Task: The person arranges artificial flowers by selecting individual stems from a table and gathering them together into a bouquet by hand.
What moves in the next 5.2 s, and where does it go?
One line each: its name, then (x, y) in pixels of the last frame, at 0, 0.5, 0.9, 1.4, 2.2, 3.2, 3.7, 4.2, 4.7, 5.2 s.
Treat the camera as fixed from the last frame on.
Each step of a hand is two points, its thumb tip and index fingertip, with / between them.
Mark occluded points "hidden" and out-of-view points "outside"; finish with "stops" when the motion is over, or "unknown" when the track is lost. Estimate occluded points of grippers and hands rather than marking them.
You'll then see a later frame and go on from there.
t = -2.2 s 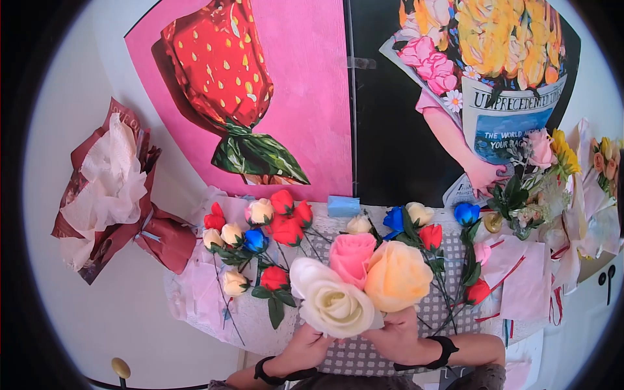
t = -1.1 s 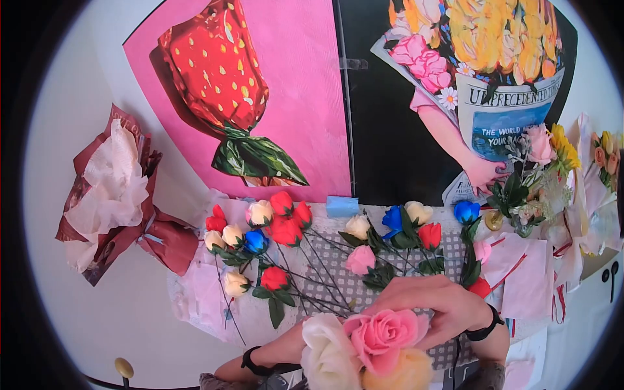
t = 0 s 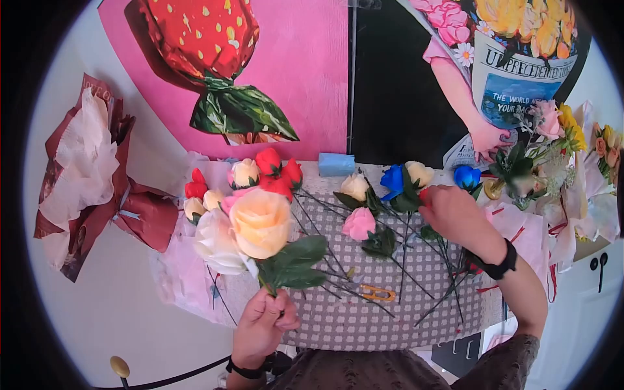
bouquet of white, pink and peach roses: (248, 234) (258, 232) (269, 238) (293, 303) (343, 339) (196, 238) (256, 237) (264, 232) (293, 254) (198, 251)
large blue rose: (392, 181) (402, 133) (423, 170) (404, 268) (418, 297) (342, 178) (315, 182) stops
small pink rose: (359, 223) (359, 223) (359, 223) (359, 223) (359, 223) (359, 223) (354, 230) (403, 161) (379, 223) (334, 202)
left hand: (273, 295)/(281, 305) (273, 292)/(284, 304) (291, 290)/(300, 296) (300, 307)/(309, 311) (341, 327)/(348, 308) (255, 284)/(263, 288) (291, 292)/(300, 300) (297, 289)/(309, 296) (303, 296)/(313, 293) (248, 290)/(262, 294)
right hand: (424, 214)/(427, 208) (423, 185)/(431, 192) (379, 243)/(378, 223) (354, 320)/(332, 282) (376, 329)/(354, 314) (400, 215)/(394, 203) (382, 252)/(394, 245) (391, 228)/(389, 231) (340, 284)/(337, 271) (338, 251)/(349, 249)

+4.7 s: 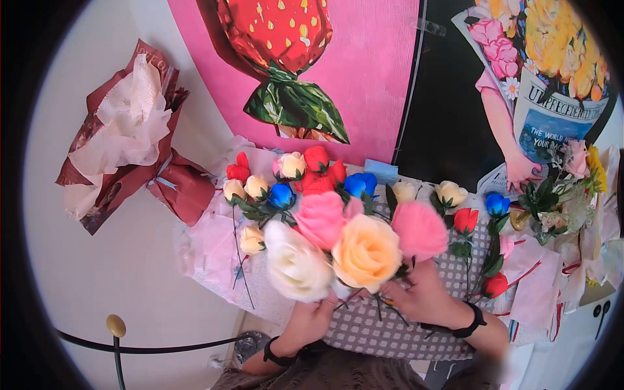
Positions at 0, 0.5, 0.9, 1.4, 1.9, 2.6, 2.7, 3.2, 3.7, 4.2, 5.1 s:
bouquet of white, pink and peach roses: (330, 249) (239, 229) (243, 230) (272, 210) (263, 211) (341, 223) (371, 229) (385, 215) (395, 203) (392, 199) (454, 169)
large blue rose: (360, 185) (360, 185) (343, 168) (326, 191) (295, 210) (295, 210) (295, 210) (295, 210) (295, 210) (295, 210) (323, 189)
small pink rose: (419, 230) (376, 206) (385, 186) (394, 187) (339, 211) hidden hidden hidden (372, 192) stops
cream rosebud: (252, 240) (252, 240) (252, 240) (252, 240) (252, 240) (252, 240) (252, 240) (252, 240) (252, 240) (257, 240) (308, 191)
small red rose: (294, 239) (294, 239) (294, 239) (294, 239) (294, 239) (294, 239) (294, 239) (294, 239) (294, 239) (294, 239) (331, 211)
left hand: (332, 289)/(341, 289) (281, 274)/(293, 281) (282, 276)/(296, 283) (312, 264)/(324, 249) (296, 263)/(311, 270) (335, 286)/(347, 293) (347, 295)/(355, 303) (347, 300)/(359, 309) (232, 264)/(231, 257) (249, 262)/(246, 255) (304, 214)/(313, 189)
right hand: (375, 281)/(375, 268) (373, 253)/(382, 253) (379, 245)/(377, 246) (367, 238)/(366, 241) (333, 267)/(346, 266) (348, 299)/(345, 287) (353, 300)/(347, 301) (359, 276)/(346, 287) (371, 266)/(358, 274) (365, 264)/(354, 272) (424, 238)/(408, 247)

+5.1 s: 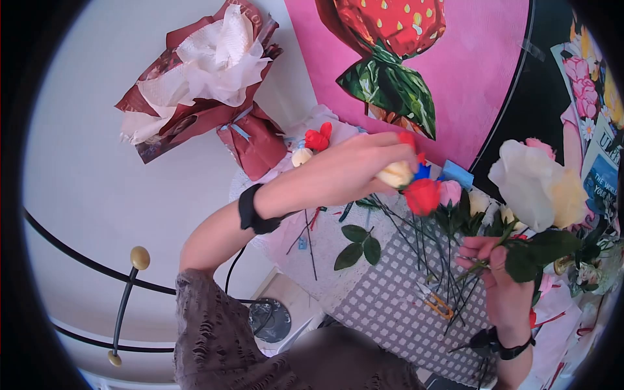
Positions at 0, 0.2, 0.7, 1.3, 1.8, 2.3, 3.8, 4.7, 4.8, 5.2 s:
bouquet of white, pink and peach roses: (538, 187) (543, 195) (529, 237) (493, 210) (518, 198) (543, 192) (605, 187) (520, 192) (521, 194) (519, 201)
large blue rose: (421, 173) (416, 178) (374, 205) (363, 214) (363, 214) (363, 214) (429, 158) (435, 160) stops
cream rosebud: (395, 174) (452, 143) (437, 175) stops
small red rose: (422, 196) (430, 192) (370, 240) (390, 267) stops
cream rosebud: (302, 158) (302, 158) (302, 158) (300, 162) (321, 115) (403, 152) stops
cream rosebud with leaves: (332, 159) (332, 159) (332, 159) (332, 159) (333, 160) (333, 161) hidden (335, 174) stops
large red rose: (398, 177) (398, 177) (398, 177) (398, 177) (398, 177) (398, 177) (398, 177) (430, 174) (447, 178) (459, 204)
left hand: (394, 193)/(410, 170) (440, 158)/(465, 144) (361, 239)/(354, 223) (311, 199)/(294, 202) (343, 152)/(346, 161) (357, 228)/(391, 213) (415, 137)/(413, 125) (438, 239)/(451, 239) (443, 252)/(457, 255) (450, 268)/(458, 267)
right hand: (500, 245)/(481, 251) (512, 257)/(497, 262) (498, 288)/(484, 296) (463, 263)/(450, 275) (486, 253)/(472, 265) (510, 251)/(490, 261) (572, 236)/(555, 244) (496, 251)/(483, 253) (494, 255)/(479, 260) (488, 249)/(478, 250)

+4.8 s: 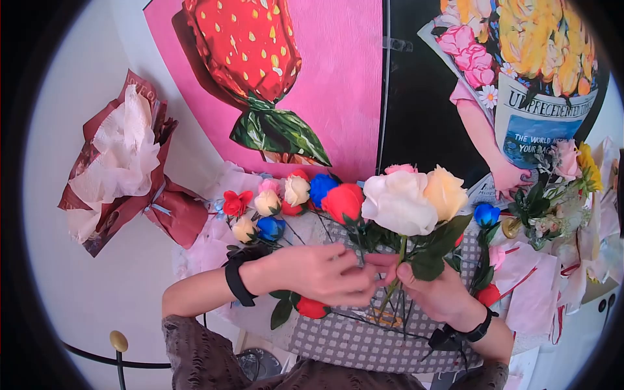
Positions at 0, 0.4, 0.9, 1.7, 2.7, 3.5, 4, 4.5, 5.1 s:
bouquet of white, pink and peach roses: (413, 199) (416, 205) (407, 211) (409, 226) (395, 259) (435, 241) (403, 216) (452, 290) (435, 315)
large red rose: (343, 203) (365, 223) (360, 218) (353, 212) (371, 231) (423, 207) (375, 178) (424, 279) (382, 280)
left hand: (349, 277)/(362, 277) (364, 288)/(372, 285) (375, 280)/(376, 259) (356, 259)/(356, 249) (355, 288)/(366, 276) (390, 280)/(400, 263) (364, 288)/(383, 269) (400, 341)/(408, 318) (384, 343)/(392, 330)
right hand: (399, 267)/(387, 275) (395, 261)/(385, 266) (389, 261)/(381, 256) (390, 271)/(385, 256) (376, 299)/(380, 271) (398, 288)/(398, 262) (399, 304)/(422, 290) (410, 350)/(427, 320) (418, 343)/(409, 333)

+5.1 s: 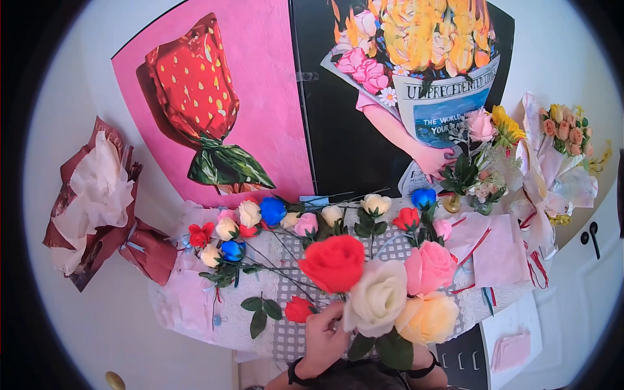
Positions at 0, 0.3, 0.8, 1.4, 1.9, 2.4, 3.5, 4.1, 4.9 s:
bouquet of white, pink and peach roses: (395, 288) (395, 287) (405, 295) (387, 266) (378, 262) (387, 258) (379, 305) (351, 277) (345, 273)
large red rose: (332, 262) (345, 264) (347, 256) (283, 270) (299, 280) (314, 281) (338, 302) (302, 281) (300, 283)
left hand: (350, 315)/(353, 301) (351, 315)/(355, 304) (343, 315)/(339, 302) (330, 307)/(328, 293) (335, 310)/(336, 299) (343, 314)/(341, 298) (351, 313)/(352, 296) (341, 323)/(338, 301) (345, 327)/(333, 304)
right hand: (396, 324)/(380, 314) (407, 314)/(383, 301) (373, 321)/(377, 294) (382, 299)/(396, 270) (349, 319)/(362, 278) (360, 312)/(365, 259) (359, 332)/(352, 317) (345, 335)/(344, 311) (348, 318)/(347, 298)

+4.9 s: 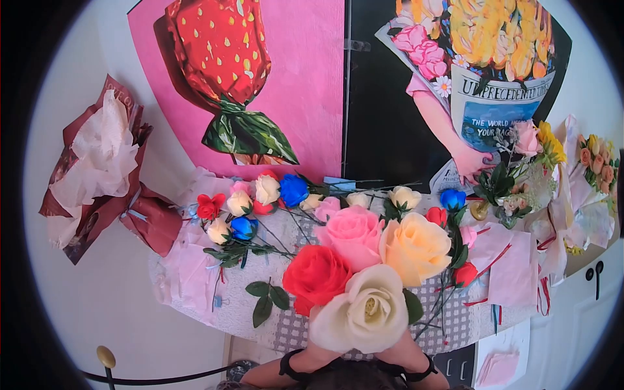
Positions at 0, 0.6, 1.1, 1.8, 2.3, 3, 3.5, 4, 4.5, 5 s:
bouquet of white, pink and peach roses: (367, 273) (342, 242) (355, 259) (392, 338) (362, 334) (391, 336) (407, 318) (402, 309) (339, 251) (342, 292)
large red rose: (316, 277) (288, 244) (303, 262) (346, 360) (324, 361) (355, 375) (369, 359) (361, 342) (291, 275) (298, 311)
left hand: (357, 329)/(348, 304) (355, 313)/(344, 287) (355, 322)/(349, 296) (368, 345)/(371, 315) (357, 338)/(363, 303) (354, 330)/(365, 296) (363, 347)/(370, 325) (367, 341)/(372, 318) (349, 315)/(354, 302) (335, 327)/(342, 304)
right hand: (363, 323)/(366, 302) (352, 325)/(358, 293) (360, 329)/(355, 303) (374, 338)/(371, 303) (373, 356)/(383, 312) (372, 337)/(391, 300) (380, 338)/(398, 300) (380, 344)/(397, 306) (344, 332)/(351, 311) (355, 342)/(349, 338)

